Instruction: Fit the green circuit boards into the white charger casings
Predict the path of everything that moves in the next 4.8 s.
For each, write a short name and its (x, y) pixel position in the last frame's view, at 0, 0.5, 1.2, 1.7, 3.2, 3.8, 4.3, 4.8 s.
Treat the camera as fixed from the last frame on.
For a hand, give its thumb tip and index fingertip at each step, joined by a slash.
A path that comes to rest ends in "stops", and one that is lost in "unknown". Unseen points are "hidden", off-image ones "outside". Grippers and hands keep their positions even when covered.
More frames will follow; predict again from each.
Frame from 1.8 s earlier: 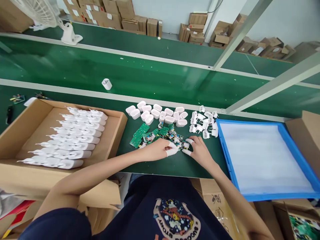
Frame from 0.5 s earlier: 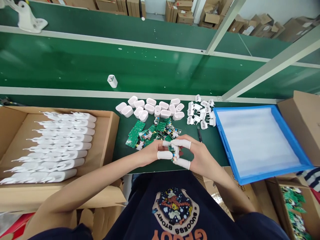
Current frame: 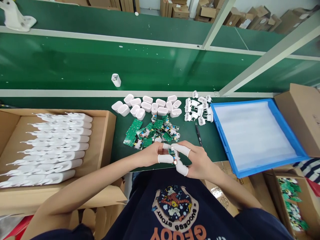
green circuit board: (174, 155) (172, 161) (171, 156) (175, 156) (173, 155) (174, 131) (171, 138) (166, 146)
white charger casing: (175, 113) (175, 113) (175, 113) (175, 113) (175, 113) (175, 113) (174, 109) (154, 133)
left hand: (176, 163)/(178, 160) (172, 174)/(176, 168) (173, 168)/(177, 162) (175, 163)/(177, 158) (176, 166)/(178, 162) (168, 146)/(168, 130) (161, 134)/(163, 128) (161, 138)/(165, 125)
right hand: (179, 160)/(169, 149) (175, 165)/(169, 154) (177, 162)/(175, 154) (178, 160)/(173, 152) (175, 150)/(171, 149) (176, 132)/(173, 123) (174, 112)/(172, 109) (167, 158)/(164, 138)

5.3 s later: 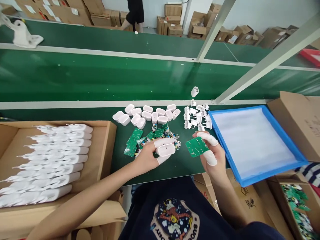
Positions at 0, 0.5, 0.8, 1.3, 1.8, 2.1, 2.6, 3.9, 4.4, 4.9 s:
green circuit board: (197, 147) (177, 146) (177, 152) (170, 160) (169, 159) (168, 157) (167, 157) hidden hidden hidden
white charger casing: (166, 150) (167, 156) (165, 153) (164, 154) (167, 154) (169, 152) (169, 154) (185, 88) stops
green circuit board: hidden hidden hidden hidden hidden hidden hidden (173, 139) (177, 139) (167, 149)
left hand: (172, 155)/(175, 143) (174, 169)/(168, 146) (176, 167)/(174, 140) (173, 168)/(163, 139) (173, 169)/(165, 140) (172, 166)/(165, 138) (173, 169)/(166, 140) (157, 136)/(161, 130) (167, 148)/(167, 130) (171, 156)/(171, 141)
right hand: (206, 150)/(199, 137) (187, 145)/(177, 137) (187, 158)/(184, 141) (170, 169)/(173, 152) (168, 168)/(170, 154) (166, 168)/(169, 151) (164, 167)/(168, 148) (181, 130)/(181, 128) (183, 134)/(184, 140) (172, 142)/(168, 144)

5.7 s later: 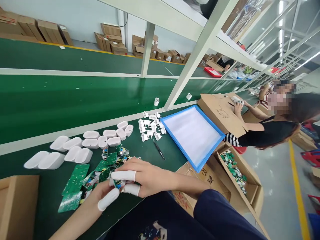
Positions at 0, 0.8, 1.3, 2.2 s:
green circuit board: (118, 183) (122, 190) (128, 193) (130, 221)
right hand: (121, 189)/(113, 178) (128, 195)/(119, 188) (134, 199)/(126, 193) outside/(126, 210)

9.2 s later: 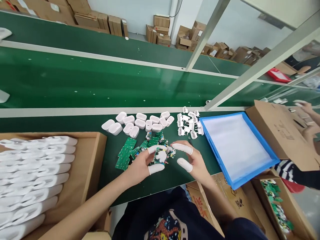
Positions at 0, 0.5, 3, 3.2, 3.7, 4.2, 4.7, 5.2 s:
green circuit board: (161, 155) (164, 162) (174, 168) (175, 173) (196, 171) (169, 186) (168, 179) (168, 178)
white charger casing: (170, 121) (170, 121) (152, 165) (155, 167) (162, 165) (163, 172) (163, 168) (163, 169)
left hand: (166, 165)/(167, 149) (164, 167)/(163, 160) (158, 168)/(157, 148) (158, 171)/(160, 151) (167, 177)/(167, 153) (169, 183)/(173, 163) (168, 179)/(172, 158) (169, 180)/(171, 160)
right hand: (178, 160)/(173, 148) (163, 169)/(159, 154) (177, 192)/(173, 158) (175, 193)/(174, 162) (197, 182)/(205, 163) (174, 196)/(174, 184) (168, 190)/(169, 175) (167, 191)/(168, 173)

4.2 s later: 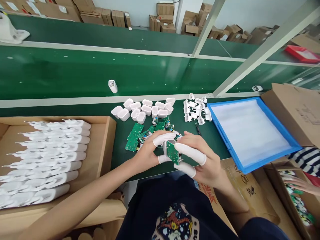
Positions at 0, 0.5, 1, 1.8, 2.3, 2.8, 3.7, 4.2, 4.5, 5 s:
green circuit board: (173, 153) (171, 147) (172, 147) (172, 145) (171, 147) (171, 143) (173, 144) hidden hidden hidden
white charger casing: (168, 148) (168, 144) (169, 145) (171, 146) (171, 147) (171, 146) (168, 148) (153, 85) (149, 86) (156, 84)
left hand: (174, 157)/(177, 138) (173, 154)/(176, 134) (174, 155)/(176, 136) (174, 157)/(177, 135) (174, 158)/(178, 137) (176, 156)/(180, 148) (175, 151)/(176, 153) (169, 149)/(172, 156) (170, 157)/(175, 159) (167, 147)/(167, 155)
right hand: (178, 164)/(177, 147) (172, 159)/(172, 141) (171, 160)/(171, 140) (171, 165)/(169, 150) (180, 162)/(178, 151) (182, 161)/(180, 143) (171, 155)/(165, 132) (151, 80)/(155, 85) (146, 81)/(148, 80) (168, 132)/(169, 128)

